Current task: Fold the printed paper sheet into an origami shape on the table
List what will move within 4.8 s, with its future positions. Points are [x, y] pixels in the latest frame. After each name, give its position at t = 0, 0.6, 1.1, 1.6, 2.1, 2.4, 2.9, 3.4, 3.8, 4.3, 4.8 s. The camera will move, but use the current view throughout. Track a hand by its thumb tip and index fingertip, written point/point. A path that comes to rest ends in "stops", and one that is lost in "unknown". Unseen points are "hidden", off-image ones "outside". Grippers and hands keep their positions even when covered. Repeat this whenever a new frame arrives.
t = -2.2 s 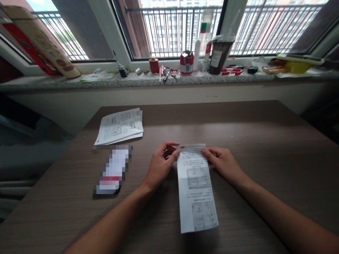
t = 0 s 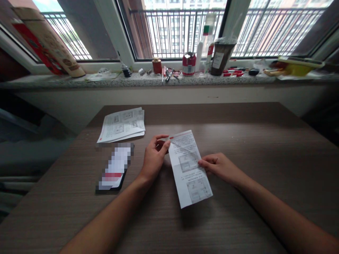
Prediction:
printed paper sheet: [190, 168] [184, 162] [185, 163] [190, 170] [188, 171] [191, 171] stops
left hand: [171, 141]/[168, 138] [166, 139]/[163, 135] [168, 140]/[165, 136] [175, 145]/[175, 141] [173, 148]/[176, 141] [191, 170]/[193, 155] [193, 173]/[194, 157] stops
right hand: [197, 163]/[197, 170] [197, 174]/[197, 180] [201, 182]/[203, 190] [200, 167]/[192, 156] [199, 169]/[192, 158] [200, 169]/[193, 158] [199, 154]/[197, 155] [196, 139]/[196, 140] [197, 147]/[199, 148] [203, 167]/[204, 167] [208, 198]/[208, 198]

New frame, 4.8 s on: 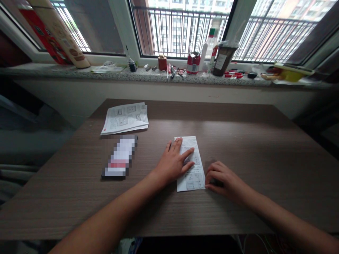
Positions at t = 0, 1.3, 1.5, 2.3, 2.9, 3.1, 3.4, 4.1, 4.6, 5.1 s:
printed paper sheet: [192, 160] [192, 160] [192, 160] [191, 160] [191, 160] [192, 159] [189, 160] [194, 147] stops
left hand: [193, 163]/[194, 149] [193, 163]/[192, 146] [193, 163]/[192, 146] [193, 163]/[187, 144] [193, 163]/[188, 143] [192, 160]/[187, 143] [185, 153]/[184, 140] [186, 156]/[190, 147] [186, 157]/[191, 149] [185, 154]/[190, 150]
right hand: [206, 186]/[207, 186] [203, 173]/[205, 172] [206, 185]/[209, 184] [194, 155]/[191, 140] [195, 152]/[191, 138] [197, 158]/[192, 146] [200, 170]/[192, 158] [204, 166]/[197, 157] [204, 164]/[199, 156] [207, 162]/[202, 154]

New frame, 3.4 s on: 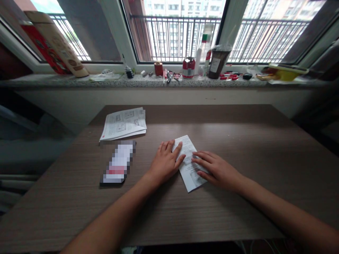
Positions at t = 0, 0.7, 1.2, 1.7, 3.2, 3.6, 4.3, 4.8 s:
printed paper sheet: [188, 164] [192, 150] [193, 151] stops
left hand: [184, 156]/[182, 144] [185, 160]/[188, 150] [185, 161]/[189, 152] [184, 157]/[189, 153] [190, 168]/[194, 155] [188, 168]/[193, 157] [183, 167]/[193, 155] [190, 179]/[196, 158]
right hand: [199, 173]/[191, 161] [203, 169]/[196, 160] [203, 167]/[198, 159] [206, 165]/[200, 157] [217, 145]/[214, 138] [214, 149]/[208, 143] [206, 161]/[199, 152] [205, 161]/[199, 153]

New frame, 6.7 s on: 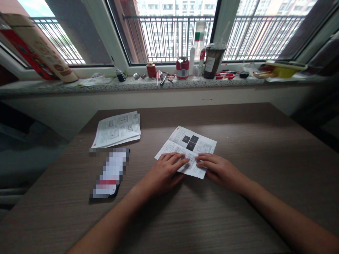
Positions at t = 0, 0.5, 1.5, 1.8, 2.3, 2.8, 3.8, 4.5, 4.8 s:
left hand: [183, 175]/[191, 161] [173, 177]/[179, 154] [162, 166]/[175, 156] [166, 162]/[173, 156] [169, 155]/[168, 155] [168, 153]/[162, 134] [183, 169]/[187, 156] stops
right hand: [205, 171]/[197, 167] [212, 167]/[204, 164] [216, 162]/[206, 156] [215, 160]/[209, 156] [213, 153]/[209, 151] [211, 153]/[210, 138] [206, 165]/[199, 161] [202, 178]/[195, 168] [201, 177]/[197, 170]

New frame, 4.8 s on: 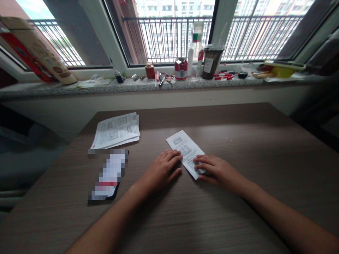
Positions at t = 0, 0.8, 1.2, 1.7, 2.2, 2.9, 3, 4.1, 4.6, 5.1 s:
printed paper sheet: [188, 154] [191, 159] [193, 159] [191, 154] [191, 157] [183, 155] [184, 157] [191, 160] stops
left hand: [181, 170]/[185, 158] [173, 155]/[175, 155] [173, 154]/[177, 143] [184, 175]/[192, 161] [184, 175]/[191, 162] [183, 174]/[184, 158] [184, 178]/[186, 161] [178, 168]/[181, 158] [180, 162]/[181, 154] [183, 168]/[186, 161]
right hand: [200, 178]/[196, 171] [215, 158]/[207, 162] [213, 154]/[212, 155] [210, 151]/[209, 150] [205, 161]/[198, 153] [201, 173]/[191, 164] [201, 171]/[192, 162] [200, 178]/[191, 173] [199, 181]/[190, 178] [199, 182]/[188, 175]

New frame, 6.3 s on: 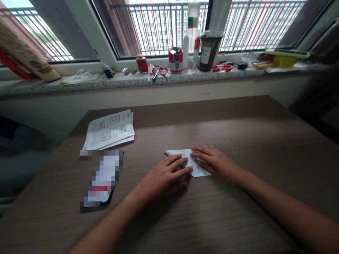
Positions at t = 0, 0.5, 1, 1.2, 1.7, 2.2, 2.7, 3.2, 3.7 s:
printed paper sheet: [190, 162] [190, 162] [188, 158] [188, 158] [192, 149] [187, 152] [195, 158] [183, 152] [182, 153]
left hand: [184, 183]/[193, 169] [186, 180]/[185, 175] [177, 173]/[189, 167] [181, 173]/[189, 168] [173, 162]/[177, 159] [175, 156]/[173, 157] [183, 173]/[191, 162] [183, 175]/[188, 162] [184, 170]/[187, 165]
right hand: [199, 163]/[191, 156] [200, 165]/[191, 156] [210, 173]/[198, 162] [209, 170]/[200, 165] [212, 156]/[208, 140] [202, 158]/[200, 157] [206, 153]/[201, 150] [207, 175]/[197, 162] [206, 166]/[200, 166]

